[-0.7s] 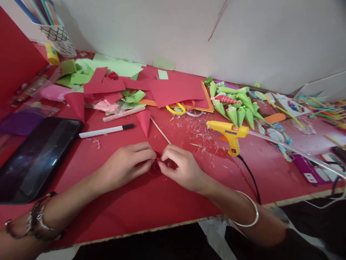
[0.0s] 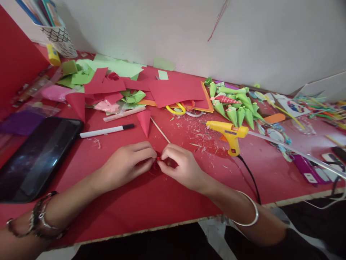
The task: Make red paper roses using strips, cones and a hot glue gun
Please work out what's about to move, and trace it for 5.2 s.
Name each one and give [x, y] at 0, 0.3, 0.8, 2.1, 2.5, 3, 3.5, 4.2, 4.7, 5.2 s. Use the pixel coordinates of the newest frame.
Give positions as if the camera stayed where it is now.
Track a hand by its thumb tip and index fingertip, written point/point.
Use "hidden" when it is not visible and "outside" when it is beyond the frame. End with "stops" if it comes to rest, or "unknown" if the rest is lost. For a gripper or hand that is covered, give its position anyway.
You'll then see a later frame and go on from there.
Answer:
right hand: [161, 162]/[164, 166] [161, 162]/[162, 163] [161, 161]/[162, 165] [160, 161]/[159, 160] [161, 161]/[160, 163] [160, 161]/[159, 161] [161, 161]/[159, 162] [160, 163]/[158, 158] [162, 160]/[159, 162] [169, 154]/[161, 156]

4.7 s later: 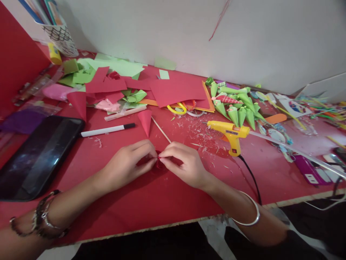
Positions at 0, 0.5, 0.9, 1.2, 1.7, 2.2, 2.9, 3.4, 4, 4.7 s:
rolled red paper rose: [158, 160] [160, 160] [160, 160] [160, 159] [160, 152] [160, 152] [155, 163] [135, 139] [126, 137] [150, 171]
left hand: [154, 159]/[154, 162] [153, 159]/[154, 161] [153, 159]/[153, 161] [153, 159]/[153, 160] [145, 151]/[151, 154] [161, 171]/[167, 137] [159, 170]/[166, 138] [147, 141]/[149, 142] [131, 126]/[133, 138] [161, 176]/[164, 170]
right hand: [163, 160]/[160, 161] [170, 154]/[162, 156] [170, 154]/[165, 157] [169, 153]/[168, 154] [177, 148]/[176, 156] [174, 146]/[177, 148] [156, 177]/[157, 150] [164, 167]/[167, 146] [166, 164]/[164, 150] [168, 165]/[164, 154]

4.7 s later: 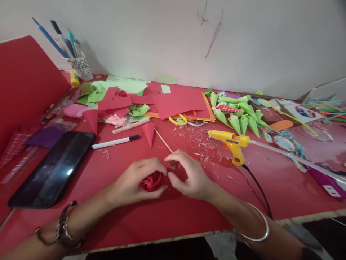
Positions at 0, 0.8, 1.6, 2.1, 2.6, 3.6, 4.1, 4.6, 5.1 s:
rolled red paper rose: [152, 181] [159, 175] [165, 169] [166, 165] [166, 164] [168, 161] [166, 163] [163, 166] [168, 170]
left hand: [163, 186]/[165, 179] [161, 178]/[165, 152] [166, 180]/[170, 155] [166, 174]/[166, 160] [165, 171]/[165, 157] [162, 166]/[163, 158] [152, 149]/[151, 144] [153, 133]/[147, 121] [150, 144]/[158, 135]
right hand: [169, 174]/[165, 164] [154, 193]/[155, 168] [166, 175]/[161, 164] [168, 172]/[164, 159] [167, 169]/[164, 160] [169, 163]/[165, 157] [166, 166]/[160, 161] [160, 178]/[159, 150] [200, 176]/[194, 169]

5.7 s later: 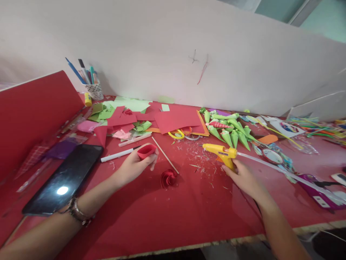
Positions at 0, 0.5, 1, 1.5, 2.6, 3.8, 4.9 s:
red paper cone: [146, 152] [143, 158] [147, 165] [148, 168] [147, 165] stops
yellow hot glue gun: [223, 153] [227, 146] [190, 157] [183, 155] [184, 154] [182, 154] [182, 157]
left hand: [158, 155]/[156, 160] [157, 161]/[146, 165] [161, 169]/[156, 169] [163, 173]/[163, 169] [162, 169]/[155, 168] [162, 167]/[160, 160] [150, 164]/[153, 151]
right hand: [223, 166]/[224, 164] [213, 159]/[225, 164] [184, 165]/[190, 159] [189, 161]/[188, 157] [196, 161]/[192, 152] [189, 159]/[190, 152] [196, 164]/[191, 158]

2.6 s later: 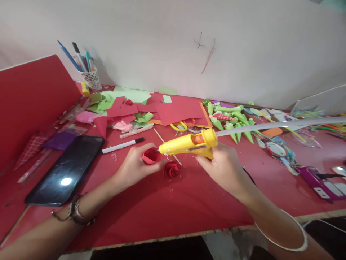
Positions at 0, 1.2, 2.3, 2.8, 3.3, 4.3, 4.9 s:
left hand: [165, 160]/[158, 160] [165, 158]/[163, 152] [152, 156]/[156, 142] [150, 156]/[156, 143] [157, 164]/[163, 142] [152, 155]/[152, 154] [153, 153]/[149, 154]
right hand: [201, 152]/[197, 144] [194, 151]/[194, 144] [200, 156]/[196, 149] [200, 158]/[195, 153] [198, 154]/[200, 151] [196, 151]/[199, 140] [206, 152]/[200, 146]

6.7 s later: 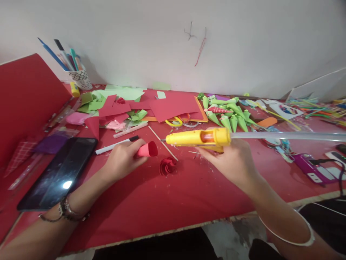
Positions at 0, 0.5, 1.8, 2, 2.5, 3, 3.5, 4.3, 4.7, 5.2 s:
rolled red paper rose: [168, 167] [168, 167] [166, 169] [165, 169] [164, 169] [165, 167] [171, 165] [180, 148] [177, 148] [176, 150]
red paper cone: [147, 150] [145, 147] [141, 141] [142, 142] [143, 143] [142, 142] [143, 143] [153, 151] [159, 156] [161, 158]
yellow hot glue gun: [201, 138] [220, 137] [221, 141] stops
left hand: [143, 153]/[142, 152] [144, 151]/[141, 151] [144, 147]/[138, 142] [144, 147]/[138, 144] [144, 147]/[138, 147] [144, 147]/[138, 146] [145, 148]/[138, 150] [152, 158]/[150, 158] [159, 162]/[155, 163] [161, 165]/[158, 166]
right hand: [198, 145]/[203, 138] [220, 144]/[222, 147] [156, 182]/[162, 154] [155, 178]/[161, 157] [156, 176]/[160, 164] [163, 171]/[161, 161] [169, 168]/[167, 162] [177, 151]/[173, 144] [178, 148]/[171, 142] [179, 146]/[173, 144]

